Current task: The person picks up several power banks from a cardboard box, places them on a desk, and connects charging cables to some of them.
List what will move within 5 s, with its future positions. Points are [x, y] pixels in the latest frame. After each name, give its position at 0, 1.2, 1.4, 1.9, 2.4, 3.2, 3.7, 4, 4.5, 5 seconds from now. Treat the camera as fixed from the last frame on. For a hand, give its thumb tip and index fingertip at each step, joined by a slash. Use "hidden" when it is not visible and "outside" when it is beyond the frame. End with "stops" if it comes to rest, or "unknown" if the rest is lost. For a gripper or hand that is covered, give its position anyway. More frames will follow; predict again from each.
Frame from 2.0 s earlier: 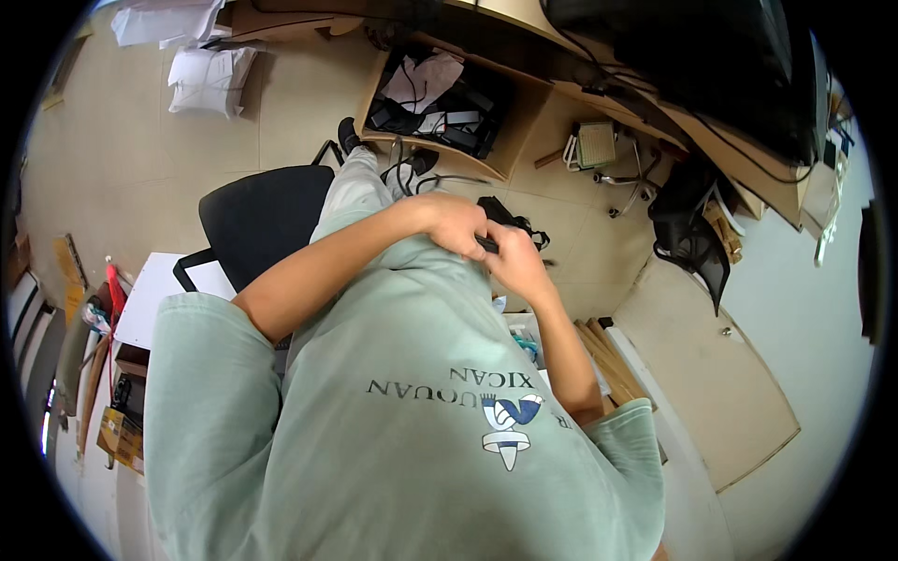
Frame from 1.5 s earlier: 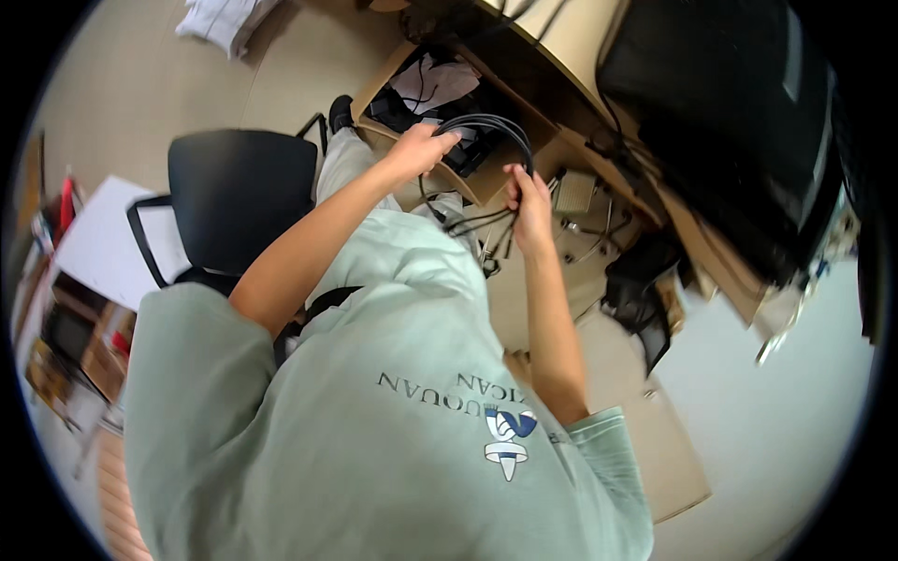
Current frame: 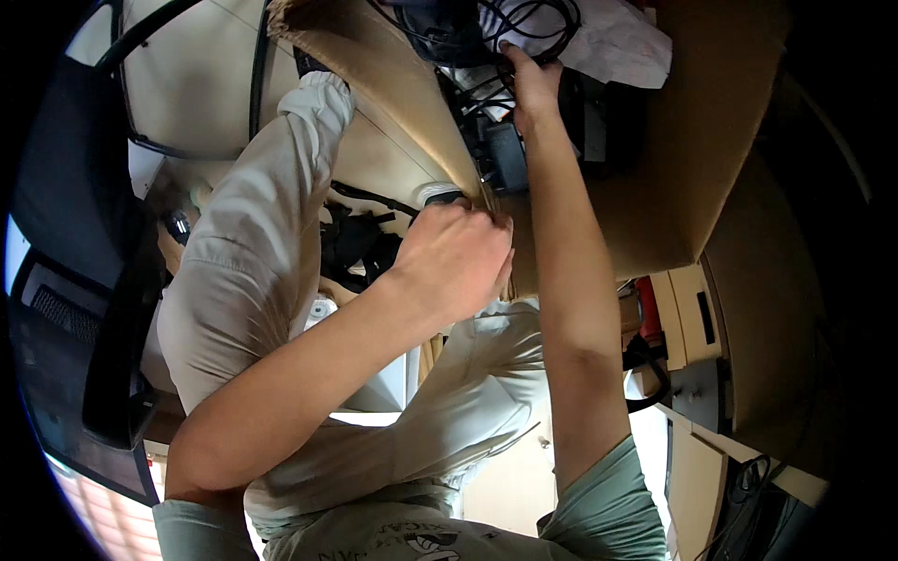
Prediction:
coiled black cable: [528, 28] [487, 47] stops
gray power bank with display and built-in cable: hidden hidden hidden hidden hidden [565, 220] [564, 243] [544, 220] [531, 220] [512, 294]
left hand: [503, 256]/[487, 239] [535, 268]/[521, 244] [533, 273]/[523, 243] [534, 274]/[524, 245] [552, 256]/[539, 227] [606, 184]/[580, 176] [615, 230]/[563, 206] [577, 152]/[569, 185] [537, 100]/[579, 184] [595, 232]/[567, 244]
right hand: [502, 48]/[540, 52] [549, 72]/[553, 35] [545, 47]/[562, 10] [524, 90]/[544, 54] [523, 102]/[552, 66] [554, 234]/[571, 202] [568, 242]/[557, 204] [537, 244]/[554, 194] [576, 228]/[555, 193] [601, 212]/[547, 183]

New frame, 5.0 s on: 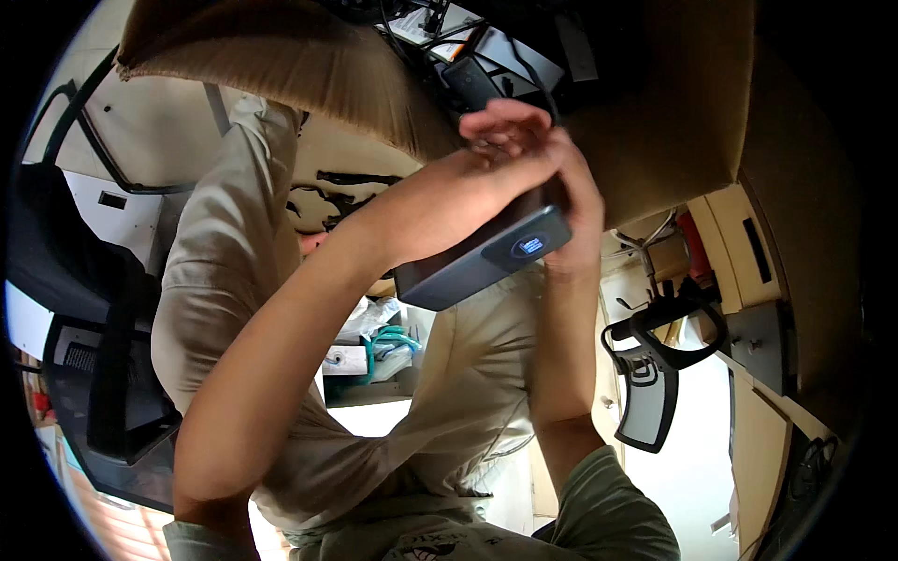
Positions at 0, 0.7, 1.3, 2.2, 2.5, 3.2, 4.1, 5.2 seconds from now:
gray power bank with display and built-in cable: [481, 255] [401, 286] [424, 276] [362, 233] [363, 232] [264, 463] hidden hidden
gray power bank with display and built-in cable: hidden hidden hidden hidden hidden [564, 317] outside hidden
gray power bank with display and built-in cable: hidden hidden hidden [486, 68] [481, 93] [565, 327] hidden hidden
left hand: [569, 148]/[552, 177] [512, 254]/[459, 224] [497, 250]/[455, 213] [439, 179]/[430, 155] [433, 186]/[418, 150] [157, 390]/[270, 390] unknown
right hand: [587, 126]/[507, 107] [497, 56]/[468, 14] [492, 102]/[501, 58] [507, 30]/[525, 29] [471, 50]/[525, 26] [568, 349]/[621, 290] unknown

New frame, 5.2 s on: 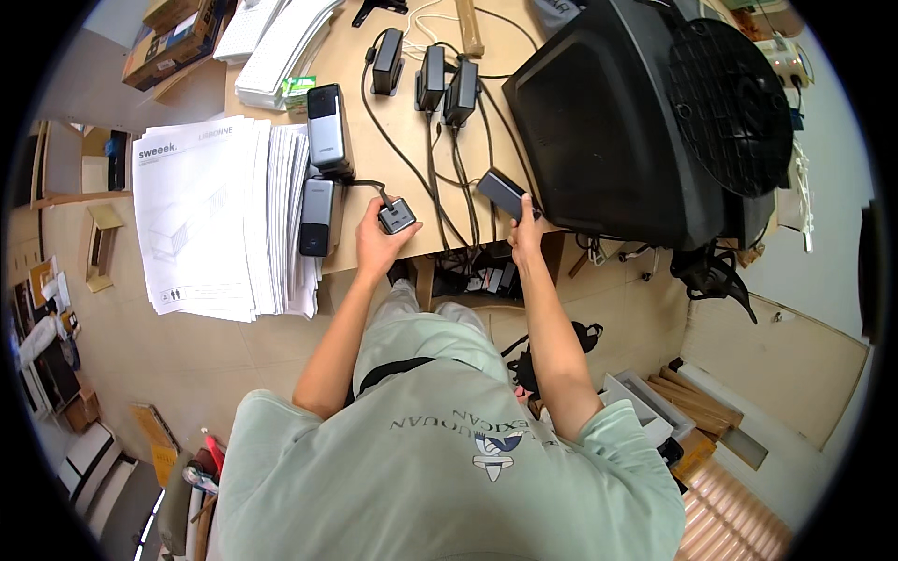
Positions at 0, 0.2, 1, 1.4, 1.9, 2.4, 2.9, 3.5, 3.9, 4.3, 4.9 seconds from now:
gray power bank with display and built-in cable: [397, 216] [394, 212] [402, 226] [406, 228] [408, 219] [405, 266] [381, 231] [372, 207] stops
left hand: [418, 224]/[394, 205] [417, 221]/[392, 203] [412, 235]/[398, 212] [415, 237]/[399, 215] [414, 207]/[411, 204] [417, 274]/[410, 251] [393, 230]/[368, 234] [391, 179]/[395, 149] [355, 75]/[388, 56] [347, 102]/[385, 76] [362, 99]/[391, 77]
right hand: [527, 196]/[520, 206] [527, 199]/[523, 207] [609, 179]/[580, 184] [602, 167]/[576, 169] [510, 172]/[518, 160] [416, 156]/[402, 163] [404, 113]/[389, 126] [378, 109]/[362, 120] [374, 108]/[360, 112] [376, 104]/[360, 110] [386, 104]/[381, 108]

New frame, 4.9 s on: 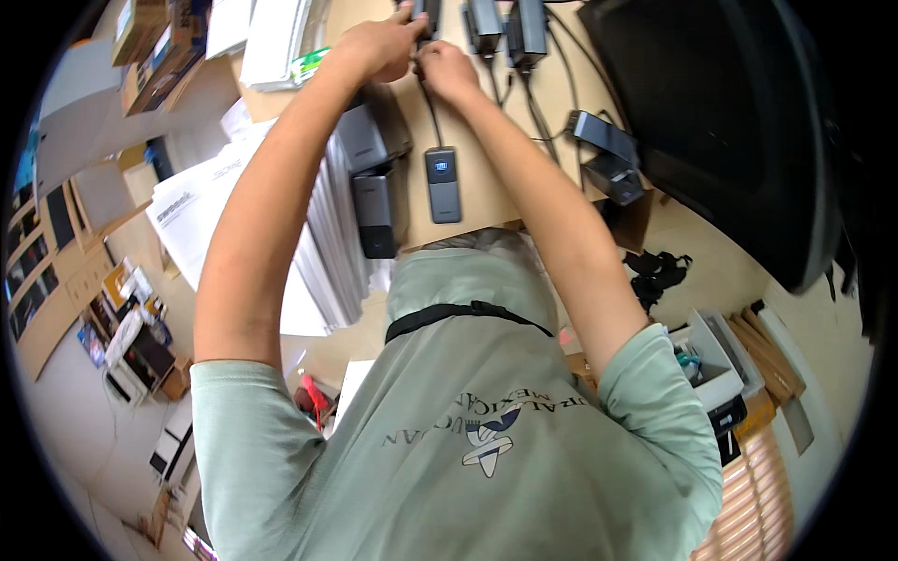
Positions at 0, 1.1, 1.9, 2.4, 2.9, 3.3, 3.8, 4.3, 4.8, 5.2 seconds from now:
gray power bank with display and built-in cable: [613, 178] [460, 208] [439, 188] [449, 176] [442, 199] [441, 190] [432, 195] [435, 175] stops
gray power bank with display and built-in cable: [603, 135] [603, 135] [603, 135] [603, 135] [603, 135] [603, 135] [603, 135] [588, 136] [527, 189] [549, 188]
left hand: [391, 57]/[420, 19] [419, 64]/[412, 17] outside outside outside outside outside outside stops
right hand: [425, 52]/[421, 55] [444, 178]/[474, 168] [458, 99]/[455, 107] [508, 62]/[491, 59] [414, 59]/[404, 69] [412, 54]/[401, 65] [415, 50]/[402, 59] [583, 152]/[592, 107] [543, 155]/[526, 144] [571, 166]/[545, 143]

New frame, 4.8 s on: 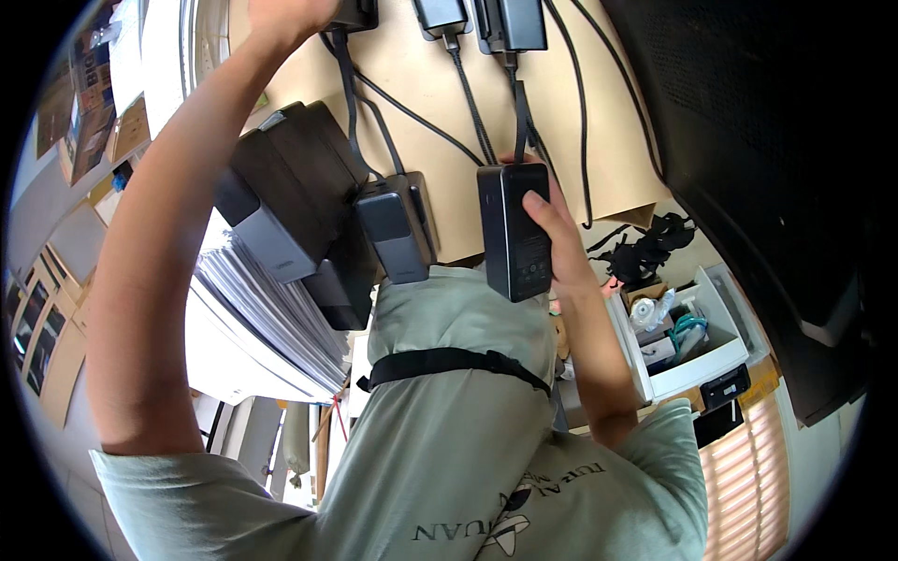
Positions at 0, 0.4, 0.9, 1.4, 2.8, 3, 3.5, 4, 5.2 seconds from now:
gray power bank with display and built-in cable: [515, 230] [543, 234] [497, 225] [445, 203] hidden [452, 180] [452, 180] [452, 180] [445, 197]
right hand: [537, 184]/[513, 156] [576, 208]/[539, 159] [473, 227]/[502, 159] [427, 203]/[446, 162] [336, 47]/[329, 73] [322, 50]/[318, 74] [330, 43]/[321, 66] [329, 53]/[335, 67] [438, 226]/[471, 169]

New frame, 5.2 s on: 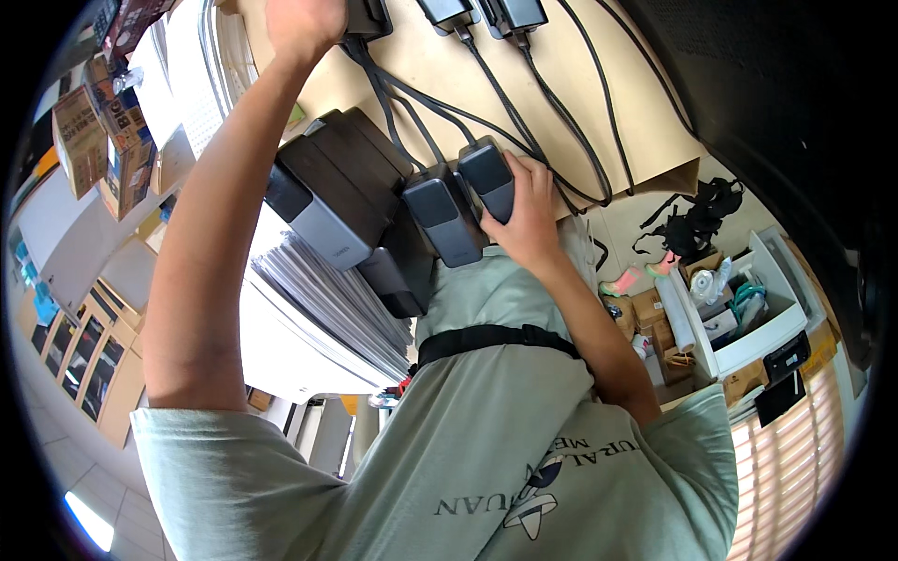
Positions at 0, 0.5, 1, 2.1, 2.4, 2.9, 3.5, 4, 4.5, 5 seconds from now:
gray power bank with display and built-in cable: [491, 180] [449, 237] [424, 241] [426, 222] [443, 232] [435, 230] [426, 213] hidden hidden hidden
left hand: outside outside outside [458, 205]/[414, 187] [406, 198]/[439, 182] [400, 202]/[429, 177] [398, 212]/[425, 188] [517, 272]/[520, 265] [588, 283]/[584, 278] [633, 212]/[628, 207]
right hand: [489, 211]/[513, 152] [448, 277]/[468, 190] [426, 252]/[428, 180] [458, 175]/[438, 148] [464, 163]/[427, 173] [456, 169]/[413, 182] [454, 164]/[444, 151] [633, 218]/[630, 205] [714, 211]/[715, 207] [606, 149]/[605, 138]

